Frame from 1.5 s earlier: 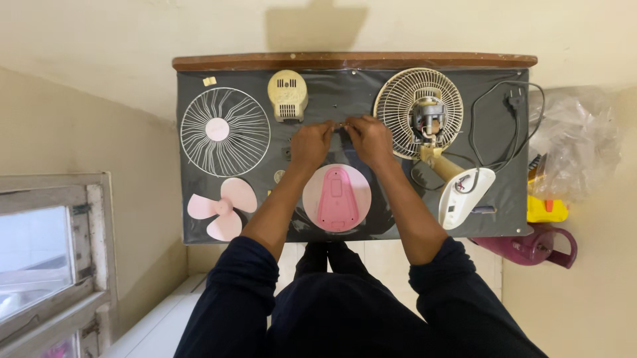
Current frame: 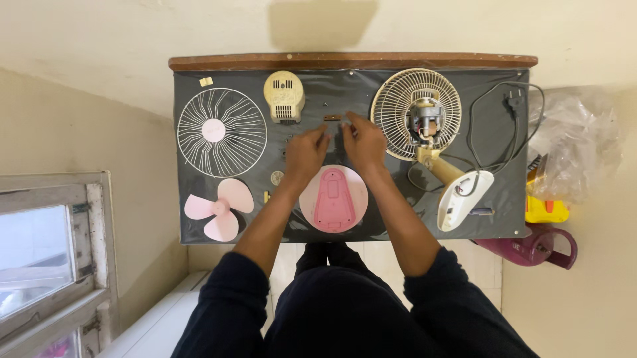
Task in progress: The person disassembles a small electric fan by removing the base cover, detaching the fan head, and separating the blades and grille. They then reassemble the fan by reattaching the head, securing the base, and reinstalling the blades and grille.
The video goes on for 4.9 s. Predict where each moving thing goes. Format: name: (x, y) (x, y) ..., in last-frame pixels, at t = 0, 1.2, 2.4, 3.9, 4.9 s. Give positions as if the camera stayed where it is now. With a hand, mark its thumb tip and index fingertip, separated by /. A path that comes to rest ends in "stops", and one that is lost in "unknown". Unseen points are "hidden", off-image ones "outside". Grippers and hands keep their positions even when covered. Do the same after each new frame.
left hand: (329, 135)/(327, 125) (480, 244)/(480, 234) (455, 214)/(449, 201) stops
right hand: (344, 125)/(348, 113) (499, 233)/(499, 224) (468, 231)/(469, 226) (471, 225)/(468, 223) (476, 226)/(474, 227)

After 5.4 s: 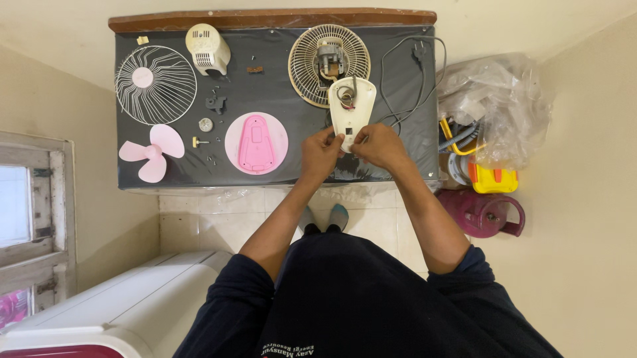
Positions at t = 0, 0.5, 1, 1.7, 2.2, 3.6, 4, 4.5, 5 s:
cream fan body with rear grille and stand: (335, 86) (334, 88) (334, 84) (331, 82) (333, 89) (325, 93) stops
tiny dark screw: hidden hidden hidden hidden (354, 126) (323, 134) (280, 125) (244, 104) (248, 87)
left hand: (343, 136)/(340, 125) (346, 137)/(345, 125) (341, 137)/(341, 127) (327, 133)/(328, 126) (329, 148)/(327, 138) (319, 139)/(322, 136) (277, 129)/(281, 131) (241, 105)/(245, 107) (243, 86)/(244, 87)
right hand: (353, 149)/(359, 148) (358, 149)/(358, 148) (357, 146)/(362, 146) (345, 137)/(349, 136) (359, 126)/(357, 123) (329, 135)/(325, 133) (284, 127)/(281, 126) (244, 103)/(247, 107) (252, 86)/(253, 90)

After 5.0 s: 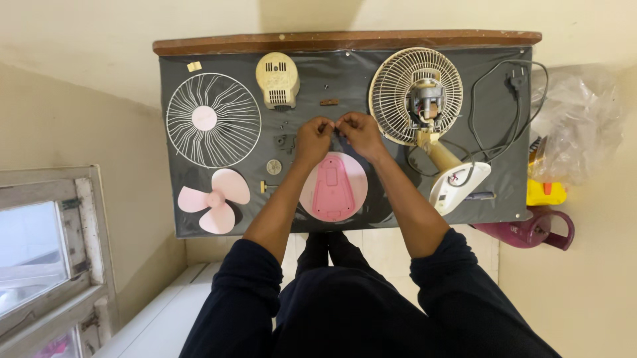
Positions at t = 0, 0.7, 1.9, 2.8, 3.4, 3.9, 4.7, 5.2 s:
cream fan body with rear grille and stand: (428, 134) (428, 134) (428, 134) (443, 139) (442, 131) (441, 129) (439, 127) (435, 126)
left hand: (332, 124)/(331, 124) (328, 119)/(328, 120) (393, 198)/(391, 178) (459, 202)/(443, 175) (452, 178)/(439, 153) (448, 172)/(434, 147) stops
right hand: (338, 122)/(337, 125) (335, 118)/(335, 120) (455, 193)/(459, 177) (493, 201)/(521, 171) (494, 183)/(511, 149) (499, 176)/(515, 142) (463, 166)/(476, 148) (468, 156)/(466, 146)

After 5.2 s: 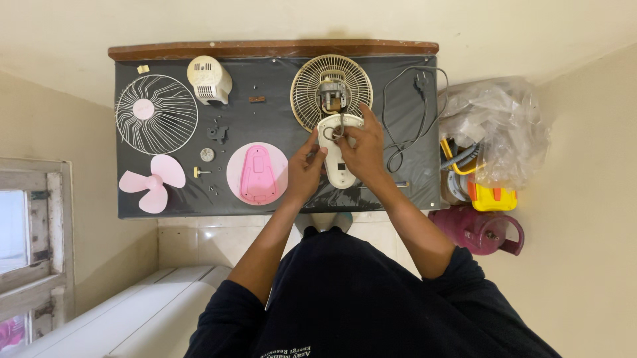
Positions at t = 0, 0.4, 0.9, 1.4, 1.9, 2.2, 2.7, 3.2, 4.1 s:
right hand: (340, 138)/(339, 129) (346, 138)/(344, 133) (359, 126)/(357, 122) (369, 123)/(371, 119) (371, 129)/(379, 125) (381, 126)/(389, 126) (394, 132)/(399, 135) (393, 131)/(400, 132) (347, 136)/(350, 131)

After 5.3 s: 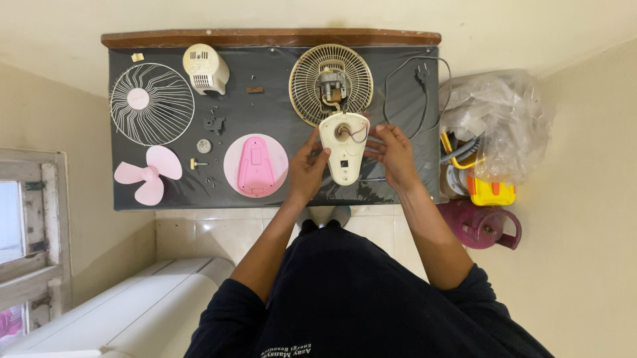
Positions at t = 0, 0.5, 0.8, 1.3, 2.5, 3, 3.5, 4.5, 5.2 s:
cream fan body with rear grille and stand: (335, 111) (337, 114) (337, 114) (335, 112) (337, 113) (338, 112) (342, 114) (354, 112) (349, 112)
left hand: (328, 151)/(318, 127) (328, 156)/(318, 135) (327, 167)/(321, 149) (321, 173)/(317, 156) (308, 125)/(295, 115) (309, 106)/(293, 104) (310, 108)/(307, 104) (311, 105)/(309, 98) (326, 99)/(323, 88)
right hand: (380, 128)/(376, 128) (371, 137)/(368, 123) (373, 147)/(366, 142) (368, 156)/(361, 152) (367, 114)/(377, 105) (350, 99)/(362, 91) (347, 103)/(362, 91) (359, 106)/(364, 94) (358, 103)/(354, 100)

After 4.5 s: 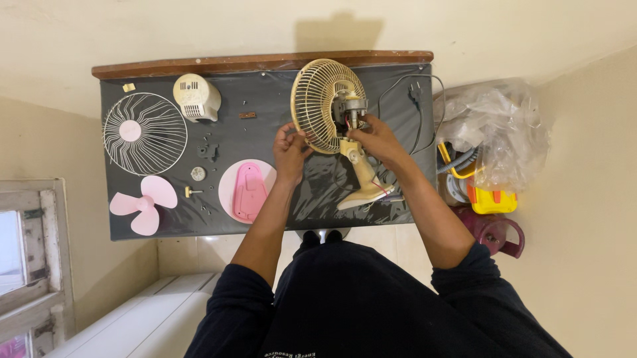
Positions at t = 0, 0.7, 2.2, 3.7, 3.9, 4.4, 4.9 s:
cream fan body with rear grille and stand: (346, 136) (340, 139) (352, 138) (336, 136) (337, 138) (337, 140) (336, 149)
left hand: (302, 131)/(300, 124) (315, 128)/(312, 117) (328, 143)/(324, 134) (323, 152)/(310, 134) (324, 155)/(311, 136) (314, 149)/(284, 132) (321, 180)/(305, 153)
right hand: (350, 132)/(356, 118) (349, 129)/(345, 125) (382, 123)/(367, 124) (370, 132)/(344, 133) (369, 137)/(349, 136) (372, 144)/(393, 120) (376, 169)/(383, 145)

